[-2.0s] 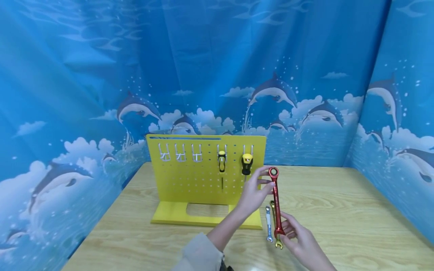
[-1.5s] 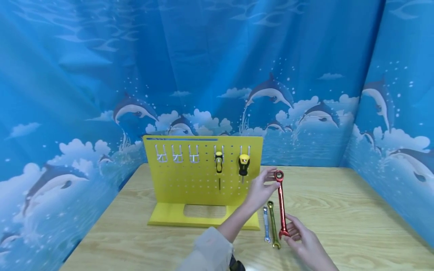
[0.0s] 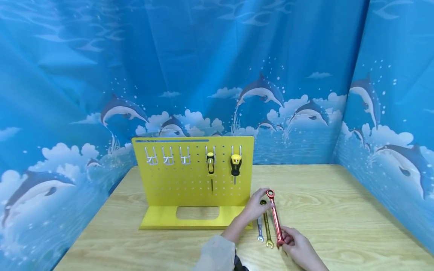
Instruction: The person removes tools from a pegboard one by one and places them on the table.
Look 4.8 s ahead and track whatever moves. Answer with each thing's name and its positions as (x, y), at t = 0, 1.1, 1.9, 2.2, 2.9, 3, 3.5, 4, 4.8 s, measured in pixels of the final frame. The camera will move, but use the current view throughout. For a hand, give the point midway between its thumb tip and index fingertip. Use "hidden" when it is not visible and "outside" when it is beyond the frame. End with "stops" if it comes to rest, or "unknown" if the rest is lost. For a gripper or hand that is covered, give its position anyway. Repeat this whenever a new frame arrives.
left hand: (271, 196) (272, 202) (272, 205) (272, 204) (272, 198) (271, 198) (242, 193) (207, 173) (210, 160)
right hand: (280, 238) (281, 239) (281, 238) (280, 237) (281, 219) (278, 215) (252, 199) (221, 197) (212, 194)

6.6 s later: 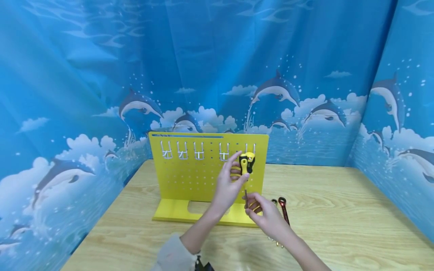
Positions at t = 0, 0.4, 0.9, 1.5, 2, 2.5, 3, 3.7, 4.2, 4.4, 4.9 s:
slim yellow and black screwdriver: (245, 178) (262, 183) (282, 191) (293, 199) (296, 207) (296, 211) (296, 214) (297, 217) stops
left hand: (245, 163) (263, 167) (282, 173) (293, 182) (296, 190) (295, 195) (293, 199) (293, 202) (292, 205) stops
right hand: (244, 206) (259, 209) (279, 214) (292, 224) (295, 230) (297, 233) (299, 235) stops

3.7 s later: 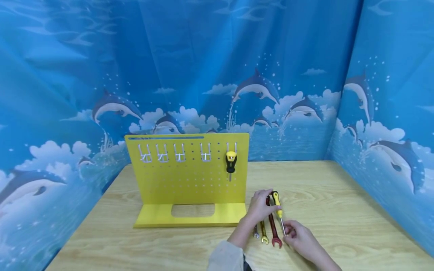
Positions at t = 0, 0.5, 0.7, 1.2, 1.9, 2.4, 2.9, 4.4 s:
left hand: (276, 199) (276, 201) (275, 201) (275, 202) (275, 200) (270, 194) (249, 185) (232, 162)
right hand: (282, 232) (283, 232) (282, 232) (281, 231) (284, 225) (283, 216) (264, 197) (232, 186)

